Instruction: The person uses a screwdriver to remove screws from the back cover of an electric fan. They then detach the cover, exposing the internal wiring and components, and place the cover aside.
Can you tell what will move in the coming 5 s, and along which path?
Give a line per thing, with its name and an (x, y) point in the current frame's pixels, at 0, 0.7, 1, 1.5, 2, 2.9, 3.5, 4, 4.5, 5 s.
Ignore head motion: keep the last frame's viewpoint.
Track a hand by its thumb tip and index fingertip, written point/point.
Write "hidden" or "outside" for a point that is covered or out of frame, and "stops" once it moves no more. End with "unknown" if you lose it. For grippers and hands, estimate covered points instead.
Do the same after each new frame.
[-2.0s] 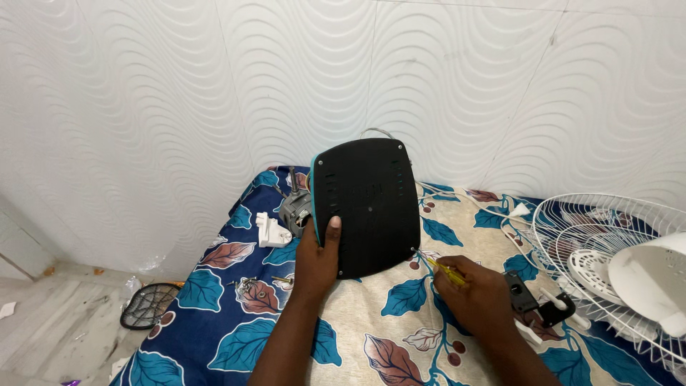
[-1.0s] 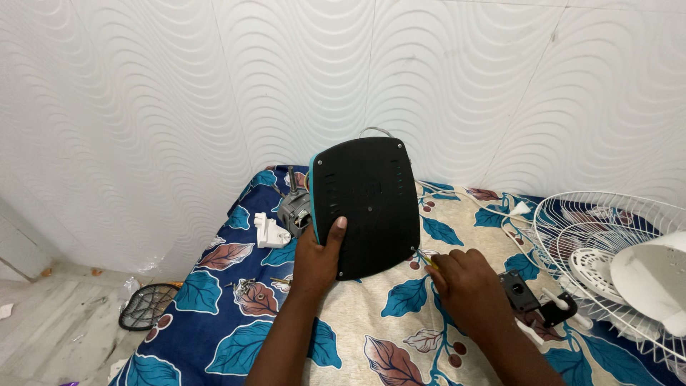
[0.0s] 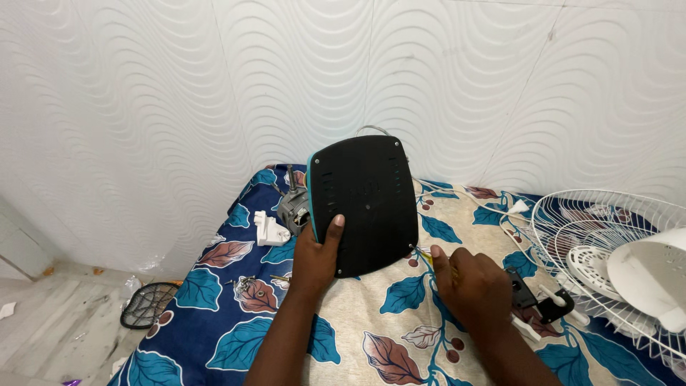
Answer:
right hand: (435, 257)/(454, 274) (423, 271)/(430, 267) (432, 256)/(449, 272) (427, 261)/(439, 258) (430, 258)/(450, 265) (434, 260)/(444, 254) stops

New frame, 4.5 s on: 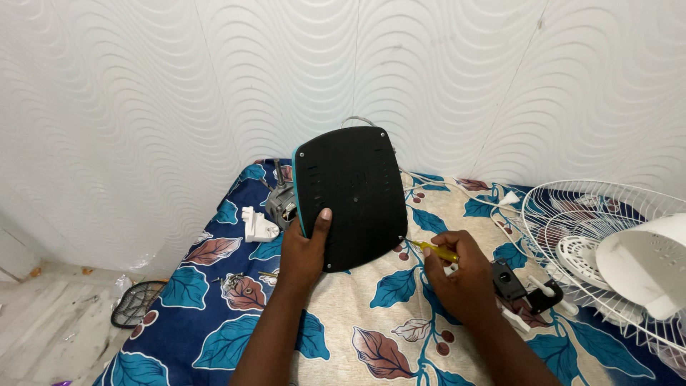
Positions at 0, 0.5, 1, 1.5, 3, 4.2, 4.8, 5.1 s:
right hand: (426, 251)/(438, 242) (424, 248)/(436, 246) (417, 251)/(428, 247) (421, 260)/(423, 246) (418, 249)/(425, 238) (407, 242)/(408, 236) (416, 243)/(419, 242) (417, 252)/(415, 250)

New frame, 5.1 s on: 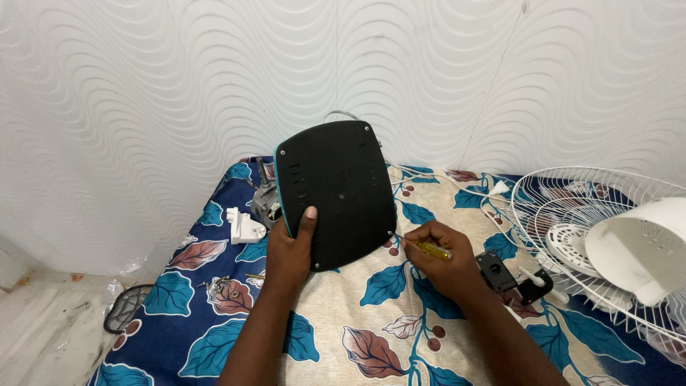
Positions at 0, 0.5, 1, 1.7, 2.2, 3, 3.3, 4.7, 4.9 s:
yellow-handled screwdriver: (427, 247) (427, 248) (426, 246) (426, 244) (407, 241) (397, 246) (398, 243) (356, 263) (333, 273)
left hand: (312, 207)/(316, 211) (312, 208)/(316, 211) (313, 207)/(316, 212) (313, 208)/(317, 211) (312, 208)/(316, 211) (317, 219)/(305, 220) (318, 230)/(308, 226) (314, 247)/(288, 228) (308, 268)/(294, 256)
right hand: (405, 246)/(404, 244) (403, 240)/(397, 242) (404, 245)/(404, 241) (405, 242)/(403, 242) (394, 243)/(398, 232) (389, 248)/(393, 227) (386, 238)/(398, 233) (339, 269)/(336, 258) (313, 282)/(310, 269)

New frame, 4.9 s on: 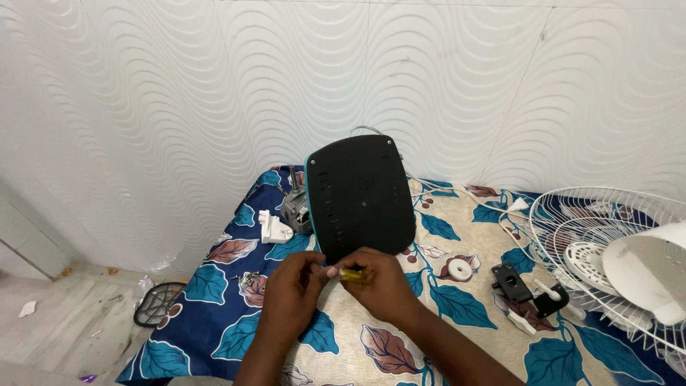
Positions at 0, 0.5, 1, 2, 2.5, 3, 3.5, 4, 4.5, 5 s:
yellow-handled screwdriver: (356, 276) (324, 289) (322, 287) (374, 265) (365, 267) (379, 276) (375, 280) (372, 284) (370, 283) (375, 286)
left hand: (333, 269)/(320, 257) (287, 282)/(284, 277) (251, 285)/(245, 282) (305, 254)/(300, 252) (334, 254)/(326, 247) (335, 253)/(330, 255) (335, 254)/(333, 257) (336, 253)/(332, 255) (337, 255)/(328, 263) (336, 255)/(330, 263)
right hand: (337, 283)/(334, 271) (306, 294)/(308, 284) (308, 295)/(309, 284) (360, 275)/(365, 273) (352, 273)/(359, 273) (364, 279)/(372, 266) (360, 285)/(368, 276) (354, 286)/(373, 286) (354, 287)/(365, 279) (359, 292)/(358, 280)

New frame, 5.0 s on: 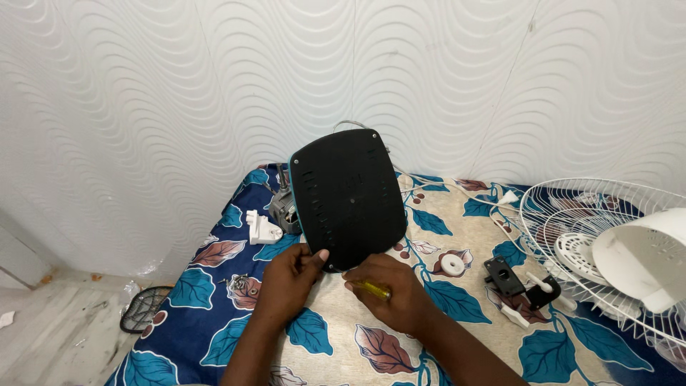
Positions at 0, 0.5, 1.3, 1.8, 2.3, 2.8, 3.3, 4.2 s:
yellow-handled screwdriver: (364, 285) (367, 281) (367, 285) (362, 284) (368, 284) (372, 284) (377, 276) (377, 276)
left hand: (325, 254)/(319, 263) (326, 256)/(322, 265) (326, 255)/(322, 267) (327, 254)/(322, 270) (327, 255)/(322, 268) (325, 256)/(312, 247) (339, 274)/(335, 261) (335, 276)/(336, 262)
right hand: (349, 292)/(347, 280) (347, 278)/(368, 282) (347, 285)/(348, 277) (350, 292)/(356, 282) (346, 283)/(365, 283) (354, 290)/(358, 277) (358, 277)/(363, 271) (358, 277)/(361, 273)

